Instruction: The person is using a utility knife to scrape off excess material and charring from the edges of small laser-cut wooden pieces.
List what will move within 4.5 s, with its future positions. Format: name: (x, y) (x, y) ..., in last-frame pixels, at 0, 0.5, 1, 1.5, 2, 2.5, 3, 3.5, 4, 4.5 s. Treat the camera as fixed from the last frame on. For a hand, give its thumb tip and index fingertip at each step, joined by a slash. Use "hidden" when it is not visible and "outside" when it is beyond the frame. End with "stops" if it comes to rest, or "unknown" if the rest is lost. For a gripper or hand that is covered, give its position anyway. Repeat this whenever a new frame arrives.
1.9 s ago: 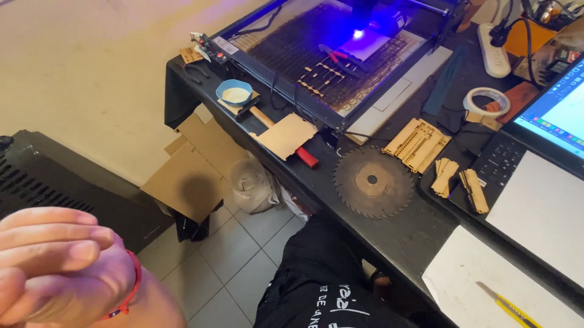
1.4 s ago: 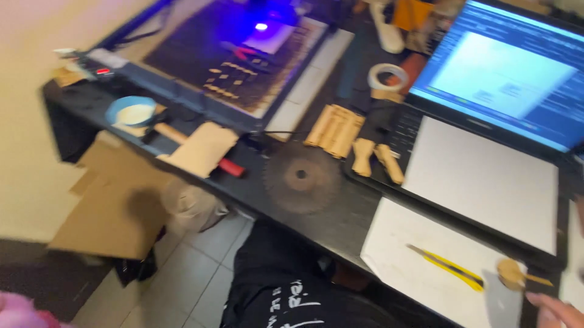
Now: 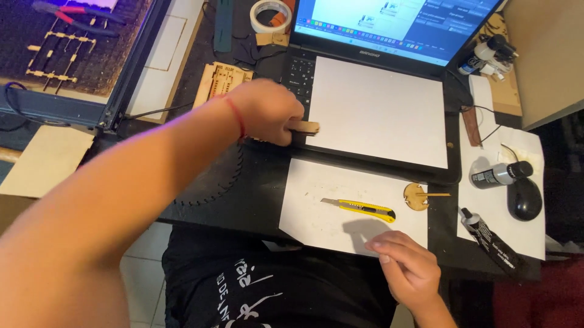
stack of notched wooden strips: (299, 127) (325, 193) (324, 187) (379, 155) (375, 135) (372, 148) (372, 158) (379, 166) (371, 156) (377, 155)
left hand: (285, 139)/(278, 133) (318, 205)/(322, 189) (312, 203)/(315, 172) (367, 178)/(392, 125) (377, 170)/(383, 103) (370, 160)/(386, 116) (370, 161)/(397, 133) (379, 181)/(395, 138) (363, 155)/(392, 120) (386, 179)/(385, 123)
right hand: (380, 250)/(371, 242) (316, 199)/(325, 174) (314, 193)/(321, 176) (365, 153)/(359, 151) (392, 142)/(361, 132) (373, 148)/(361, 159) (393, 137)/(366, 146) (398, 137)/(363, 165) (380, 143)/(368, 167) (391, 136)/(366, 162)

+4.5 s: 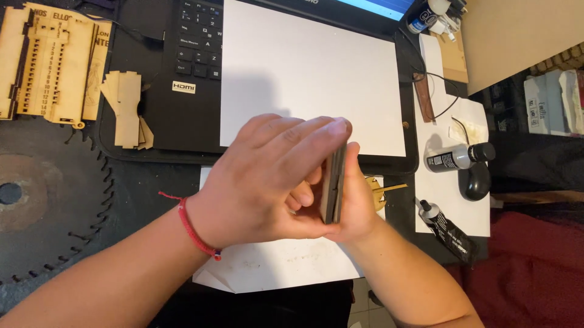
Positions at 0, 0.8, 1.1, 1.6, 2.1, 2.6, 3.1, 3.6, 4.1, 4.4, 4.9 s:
stack of notched wooden strips: (333, 182) (327, 158) (341, 151) (340, 151) (368, 131) (336, 136) (335, 136) (312, 153) (318, 147) (324, 142) (339, 136)
notched wooden strip: hidden hidden (320, 158) (312, 153) (308, 119) (288, 131) (281, 138) hidden hidden hidden hidden
notched wooden strip: hidden hidden hidden hidden hidden hidden hidden hidden hidden (305, 153) (304, 141)
left hand: (347, 211)/(345, 133) (333, 217)/(332, 115) (332, 205)/(332, 111) (312, 156)/(321, 117) (279, 101)/(278, 87) (251, 122)/(251, 134) (245, 131)/(255, 138) (291, 135)/(305, 104) (288, 134)/(312, 123) (291, 132)/(303, 126) (286, 112)/(285, 98)
right hand: (351, 146)/(316, 187) (332, 169)/(305, 138) (345, 155)/(313, 138) (314, 165)/(314, 137) (344, 135)/(334, 126) (322, 135)/(320, 129) (316, 141)/(308, 133) (318, 163)/(292, 153) (311, 155)/(299, 137) (311, 155)/(304, 140) (321, 144)/(320, 131)

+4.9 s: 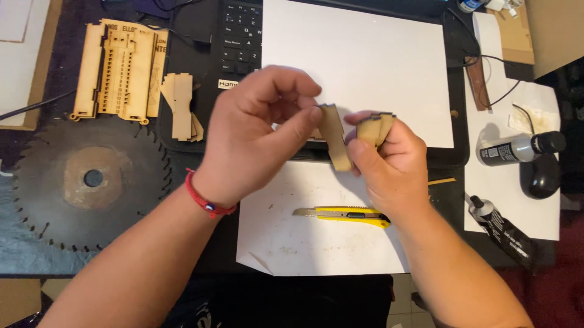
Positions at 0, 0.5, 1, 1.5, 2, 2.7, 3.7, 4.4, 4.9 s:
stack of notched wooden strips: (374, 131) (406, 127) (422, 116) (363, 134) (373, 130) (362, 149) (396, 138) (416, 127) (410, 134)
notched wooden strip: (334, 138) (377, 118) (292, 102) (308, 101) (308, 101) (308, 101) (308, 101) (308, 101) hidden
notched wooden strip: hidden hidden hidden hidden (337, 123) (337, 134) (374, 124) (300, 98) (297, 99)
left hand: (317, 109)/(316, 95) (342, 145)/(337, 140) (264, 89)/(274, 93) (296, 89)/(303, 73) (320, 108)/(323, 89) (321, 114)/(324, 100) (333, 139)/(334, 123) (265, 102)/(273, 93) (263, 106)/(267, 96)
right hand: (355, 140)/(354, 126) (383, 133)/(388, 132) (402, 121)/(404, 114) (373, 140)/(344, 124) (363, 140)/(345, 127) (342, 155)/(350, 156) (362, 142)/(359, 153) (382, 129)/(379, 122) (375, 137)/(369, 131)

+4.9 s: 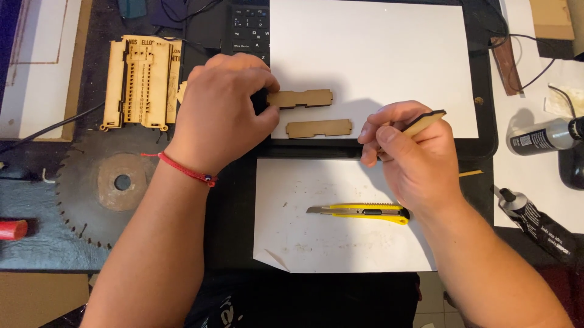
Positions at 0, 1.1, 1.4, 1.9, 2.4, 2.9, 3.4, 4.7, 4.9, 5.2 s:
stack of notched wooden strips: (419, 126) (378, 129) (380, 117) (352, 122) (329, 122) (323, 124) stops
stack of notched wooden strips: (182, 92) (182, 92) (182, 92) (182, 92) (182, 92) (182, 92) (182, 92) (181, 85) (177, 81) (196, 62)
left hand: (267, 107)/(272, 96) (324, 126)/(325, 111) (336, 136)/(342, 124) (310, 118)/(320, 105) (297, 125)/(294, 115) (292, 129)/(289, 123) (183, 75)/(192, 60) (180, 105)/(177, 67) (179, 102)/(180, 69) (201, 88)/(204, 38)
right hand: (381, 131)/(374, 125) (380, 136)/(355, 119) (380, 131)/(360, 117) (364, 140)/(361, 110) (362, 130)/(361, 107) (351, 134)/(344, 118) (354, 132)/(349, 114) (357, 130)/(356, 117) (357, 130)/(354, 117) (356, 137)/(355, 120)

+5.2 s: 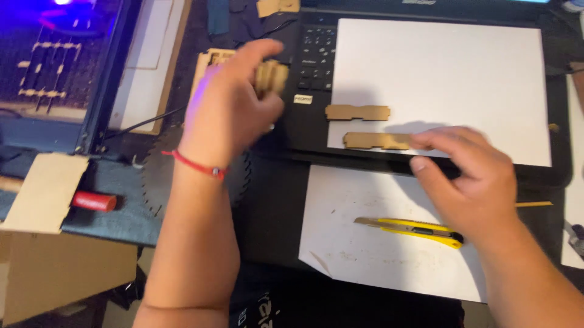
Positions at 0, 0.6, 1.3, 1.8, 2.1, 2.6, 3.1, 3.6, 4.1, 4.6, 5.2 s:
yellow utility knife: (411, 230) (411, 230) (411, 230) (411, 230) (411, 230) (411, 230) (411, 230) (411, 230) (411, 230) (420, 239) (435, 222)
stack of notched wooden strips: (270, 78) (411, 141) (413, 158) (420, 159) (418, 160) (426, 154) (440, 140) (386, 193) (389, 204) stops
notched wooden strip: hidden hidden hidden hidden hidden (408, 168) (410, 163) (356, 113) (379, 166) (386, 188) (388, 210)
left hand: (272, 101)/(280, 58) (393, 160)/(411, 118) (408, 210)/(422, 112) (418, 209)/(426, 109) (417, 224)/(423, 107) (412, 223)/(423, 111) (414, 221)/(418, 105) (386, 172)/(360, 59) (392, 221)/(394, 105) (399, 246)/(413, 130) (366, 286)/(408, 109)
right hand: (413, 157)/(413, 140) (375, 184)/(401, 121) (393, 195)/(373, 162) (407, 190)/(383, 174) (413, 186)/(382, 169) (415, 189)/(391, 168) (422, 175)/(409, 160) (398, 200)/(386, 179) (411, 240)/(409, 209) (432, 252)/(430, 229) (474, 232)/(448, 190)

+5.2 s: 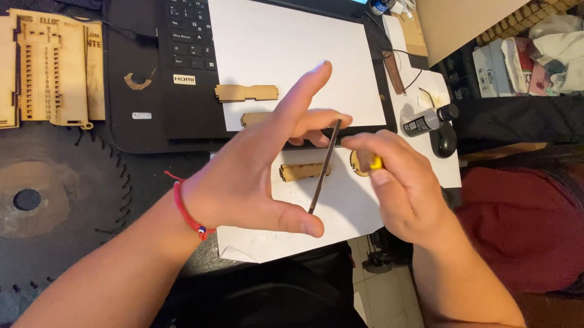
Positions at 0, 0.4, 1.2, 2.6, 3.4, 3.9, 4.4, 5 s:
yellow utility knife: (372, 162) (371, 151) (360, 156) (362, 160) (363, 163) (364, 173) stops
notched wooden strip: (325, 167) (326, 155) (333, 161) (331, 170) (330, 175) stops
left hand: (322, 241)/(322, 73) (312, 197)/(325, 72) (331, 221)/(328, 77) (333, 233)/(333, 86) (329, 237)/(341, 97) (331, 238)/(343, 99) stops
right hand: (379, 171)/(349, 146) (369, 159)/(363, 124) (351, 163)/(355, 136) (355, 169)/(355, 143) (358, 169)/(357, 146) (358, 181)/(354, 160) (357, 178)/(354, 157) (358, 176)/(355, 155)

